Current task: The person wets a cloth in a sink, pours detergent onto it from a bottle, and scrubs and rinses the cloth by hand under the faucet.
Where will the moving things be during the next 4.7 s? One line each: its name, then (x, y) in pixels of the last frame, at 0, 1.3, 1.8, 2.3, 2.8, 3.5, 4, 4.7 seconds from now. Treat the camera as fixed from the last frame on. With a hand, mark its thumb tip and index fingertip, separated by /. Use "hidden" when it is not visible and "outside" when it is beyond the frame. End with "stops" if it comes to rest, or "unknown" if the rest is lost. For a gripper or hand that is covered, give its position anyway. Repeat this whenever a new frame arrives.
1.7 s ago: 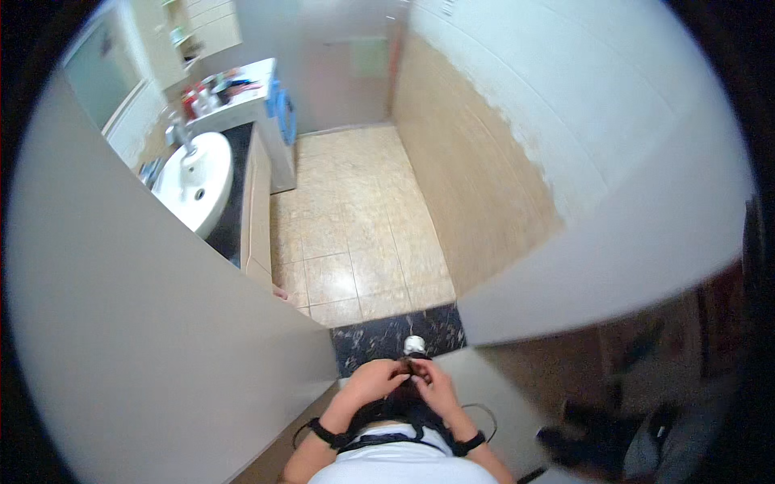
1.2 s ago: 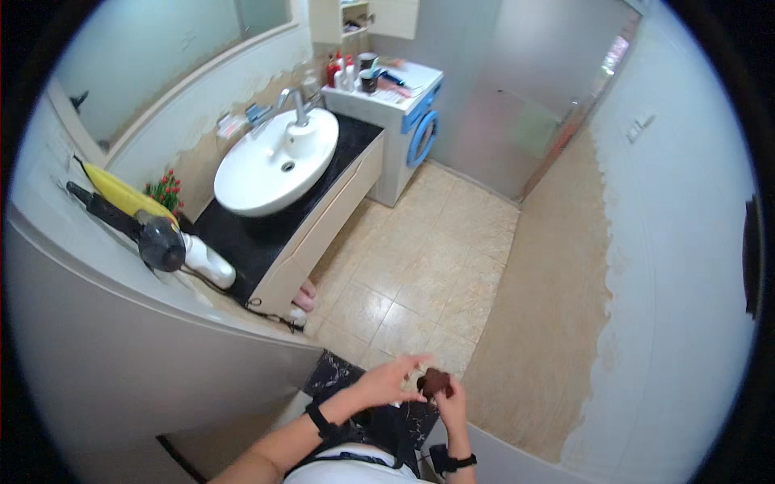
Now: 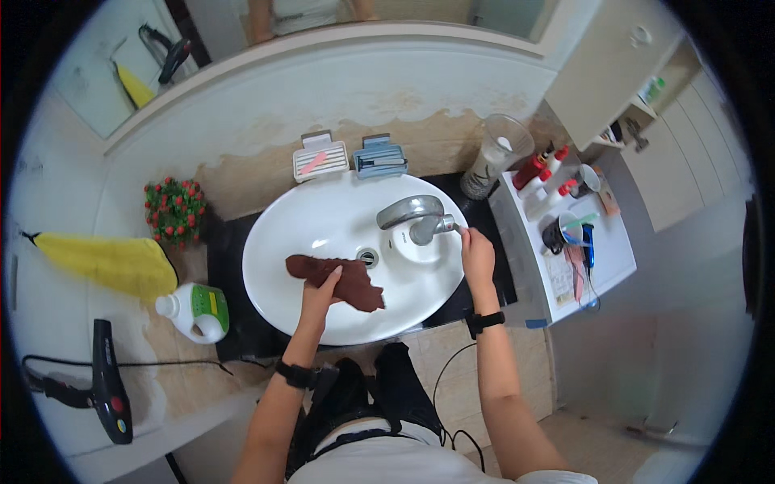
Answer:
brown cloth: (341, 280) (337, 261) (350, 266) (360, 245) (343, 269) (326, 256) (349, 260) (336, 268)
left hand: (338, 268)/(336, 263) (300, 242)/(326, 244) (342, 251)/(356, 249) (350, 248)/(358, 246) (304, 259)/(322, 258) (279, 247)/(296, 254) (322, 268)/(334, 272) (310, 258)/(310, 266)
right hand: (465, 231)/(470, 231) (361, 248)/(355, 244) (351, 249)/(353, 246) (360, 250)/(362, 242) (357, 248)/(360, 245) (353, 246)/(351, 245) (356, 230)/(354, 231) (356, 252)/(353, 243)

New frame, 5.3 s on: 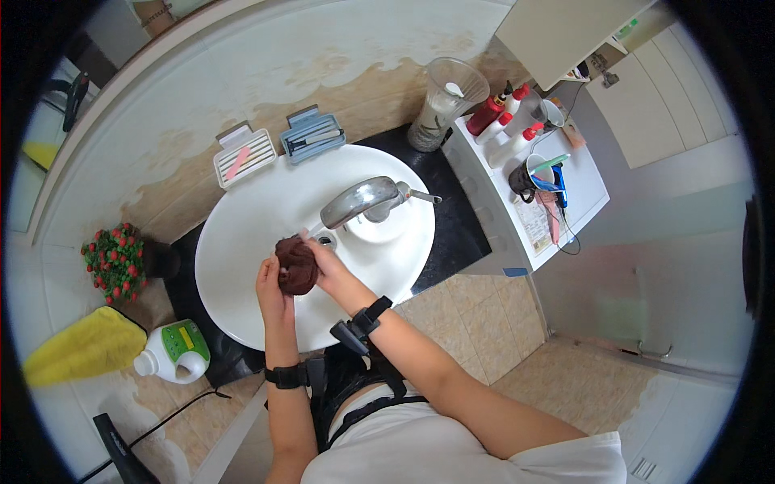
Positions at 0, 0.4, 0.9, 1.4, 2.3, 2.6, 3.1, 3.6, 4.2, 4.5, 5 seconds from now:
brown cloth: (295, 265) (319, 267) (324, 247) (325, 236) (335, 248) (330, 252) (318, 257) (297, 287) (270, 319) (275, 314) (319, 291)
white bottle cap: (144, 363) (144, 363) (144, 363) (144, 363) (144, 363) (144, 363) (144, 363) (144, 363) (144, 363) (144, 363) (161, 347)
chrome faucet lever: (425, 196) (425, 196) (425, 196) (425, 196) (425, 196) (425, 196) (425, 196) (423, 176) hidden hidden hidden
left hand: (272, 258)/(278, 259) (291, 249)/(303, 243) (295, 231)/(326, 221) (315, 225)/(329, 220) (309, 227)/(311, 226) (295, 232)/(309, 233) (274, 241)/(291, 241) (261, 277)/(277, 276) (233, 322)/(244, 310) (191, 364)/(173, 366) (194, 357)/(189, 362)
right hand: (307, 230)/(291, 241) (321, 236)/(311, 243) (317, 232)/(327, 219) (323, 240)/(328, 226) (346, 234)/(347, 231) (342, 236)/(342, 241) (442, 209)/(451, 215) (432, 168)/(430, 161) (284, 288)/(270, 289) (270, 286)/(273, 282) (325, 261)/(320, 259)

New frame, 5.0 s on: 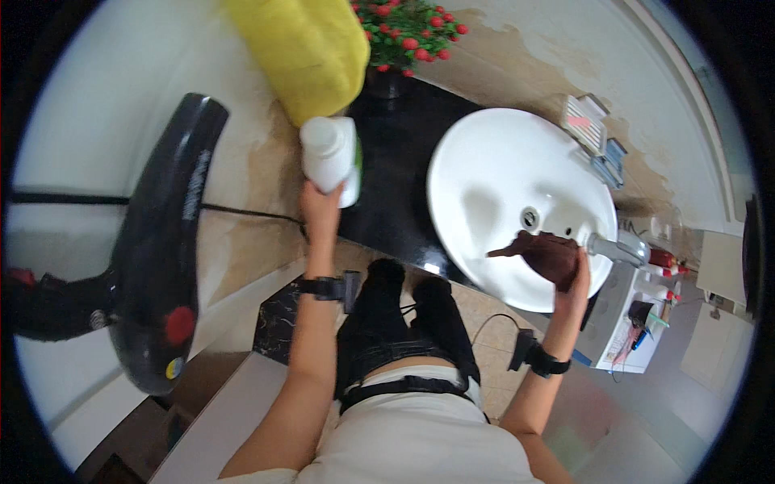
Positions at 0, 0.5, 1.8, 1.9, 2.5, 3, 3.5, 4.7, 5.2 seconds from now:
brown cloth: (545, 257) (574, 245) (464, 153) (461, 154) (438, 145) (424, 151) (427, 150) (451, 132) (502, 199)
white detergent bottle with green label: (332, 162) (376, 160) (377, 159) (376, 158) (372, 153) (363, 156) (364, 155) (344, 165) (358, 202)
white bottle cap: (320, 136) (426, 128) (427, 127) (425, 126) (394, 117) (374, 121) (374, 127) (420, 67) (534, 147)
left hand: (342, 181)/(321, 178) (413, 178)/(395, 176) (417, 178)/(399, 177) (418, 177)/(399, 176) (404, 176)/(388, 174) (393, 180)/(379, 172) (386, 185)/(374, 173) (361, 188)/(352, 181) (342, 217)/(335, 201)
right hand: (581, 248)/(570, 240) (619, 234)/(607, 225) (417, 119)/(457, 129) (415, 119)/(454, 129) (411, 138)/(397, 101) (378, 134)/(394, 114) (404, 135)/(364, 118) (437, 93)/(444, 66) (534, 159)/(526, 163)

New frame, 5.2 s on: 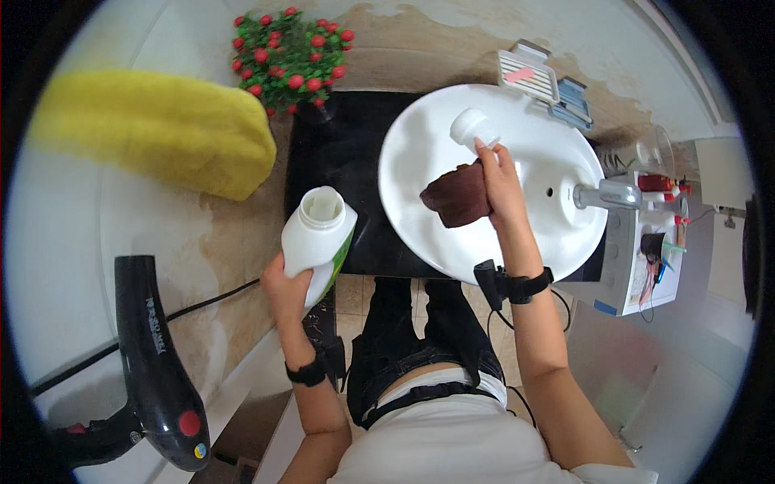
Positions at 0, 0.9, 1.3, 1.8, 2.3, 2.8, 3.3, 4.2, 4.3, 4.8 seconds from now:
brown cloth: (459, 195) (459, 211) (451, 214) (451, 219) (449, 219) (453, 225) (465, 220) (504, 244) (505, 244) (507, 262)
white detergent bottle with green label: (318, 247) (400, 241) (396, 237) (397, 244) (400, 249) (393, 253) (338, 245) (309, 215) (311, 218) (331, 223)
white bottle cap: (473, 129) (482, 158) (470, 158) (465, 164) (459, 165) (454, 171) (465, 167) (502, 185) (501, 186) (484, 201)
left hand: (308, 265)/(298, 251) (369, 266)/(366, 255) (367, 258)/(361, 251) (362, 264)/(358, 255) (368, 267)/(365, 257) (366, 274)/(364, 256) (314, 274)/(307, 256) (310, 237)/(298, 231) (311, 241)/(298, 234) (386, 259)/(371, 226)
right hand: (478, 142)/(475, 146) (487, 169)/(471, 173) (476, 172)/(462, 174) (470, 176)/(457, 179) (467, 176)/(452, 180) (467, 177)/(450, 189) (482, 174)/(462, 187) (526, 192)/(512, 204) (524, 194)/(511, 203) (510, 206)/(501, 224)

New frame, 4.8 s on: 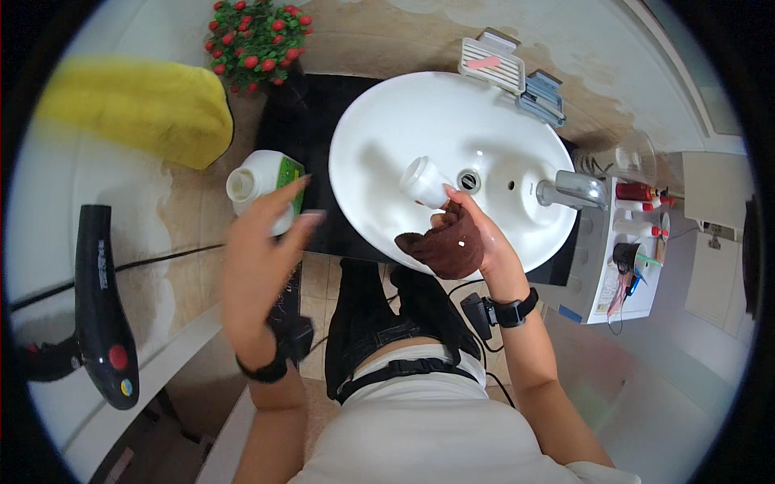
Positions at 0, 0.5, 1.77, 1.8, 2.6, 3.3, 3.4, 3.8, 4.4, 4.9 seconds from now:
brown cloth: (446, 246) (438, 269) (473, 259) (474, 258) (471, 256) (471, 253) (472, 252) (477, 244) (487, 234) (465, 206)
white detergent bottle with green label: (266, 188) (266, 188) (266, 188) (266, 188) (266, 188) (263, 190) (262, 187) (241, 179) (259, 174) (259, 174)
white bottle cap: (425, 181) (365, 190) (247, 187) (246, 185) (242, 188) (227, 180) (222, 175) (201, 171) (220, 162) (220, 162)
left hand: (310, 227)/(300, 195) (351, 202)/(369, 160) (264, 209)/(260, 180) (258, 198)/(250, 172) (236, 199)/(242, 174) (253, 209)/(249, 209) (249, 207)/(248, 207) (234, 198)/(231, 201) (398, 221)/(400, 199) (444, 176)/(450, 182)
right hand: (451, 188)/(443, 207) (420, 216)/(398, 229) (477, 213)/(454, 212) (478, 213)/(454, 211) (480, 213)/(455, 208) (483, 211)/(460, 206) (484, 210)/(463, 204) (501, 209)/(479, 206) (513, 198)/(493, 205) (472, 196)/(481, 206)

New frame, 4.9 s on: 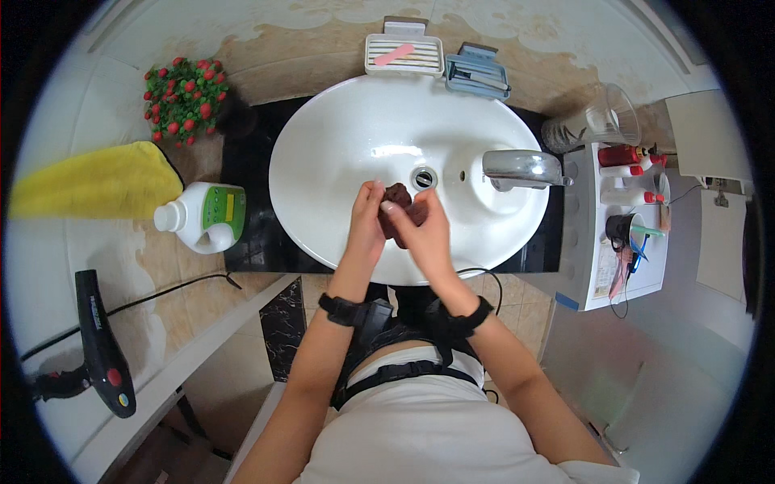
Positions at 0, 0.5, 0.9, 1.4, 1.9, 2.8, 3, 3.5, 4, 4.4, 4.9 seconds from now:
brown cloth: (397, 211) (405, 211) (409, 213) (399, 219) (400, 198) (398, 186) (414, 203) (401, 199) (393, 197) (408, 217) (410, 202)
left hand: (372, 184)/(381, 189) (388, 177)/(396, 198) (399, 202)/(397, 211) (402, 200)/(405, 199) (369, 208)/(367, 200) (388, 163)/(408, 171) (405, 173)/(418, 191) (371, 185)/(382, 188) (360, 172)/(393, 167) (397, 184)/(416, 188) (373, 174)/(391, 177)
right hand: (398, 201)/(414, 208) (417, 173)/(421, 188) (443, 173)/(424, 181) (415, 227)/(409, 217) (431, 210)/(452, 208) (404, 178)/(411, 196) (420, 173)/(420, 189) (434, 164)/(430, 178) (404, 193)/(413, 194) (406, 186)/(415, 197) (440, 183)/(441, 197)

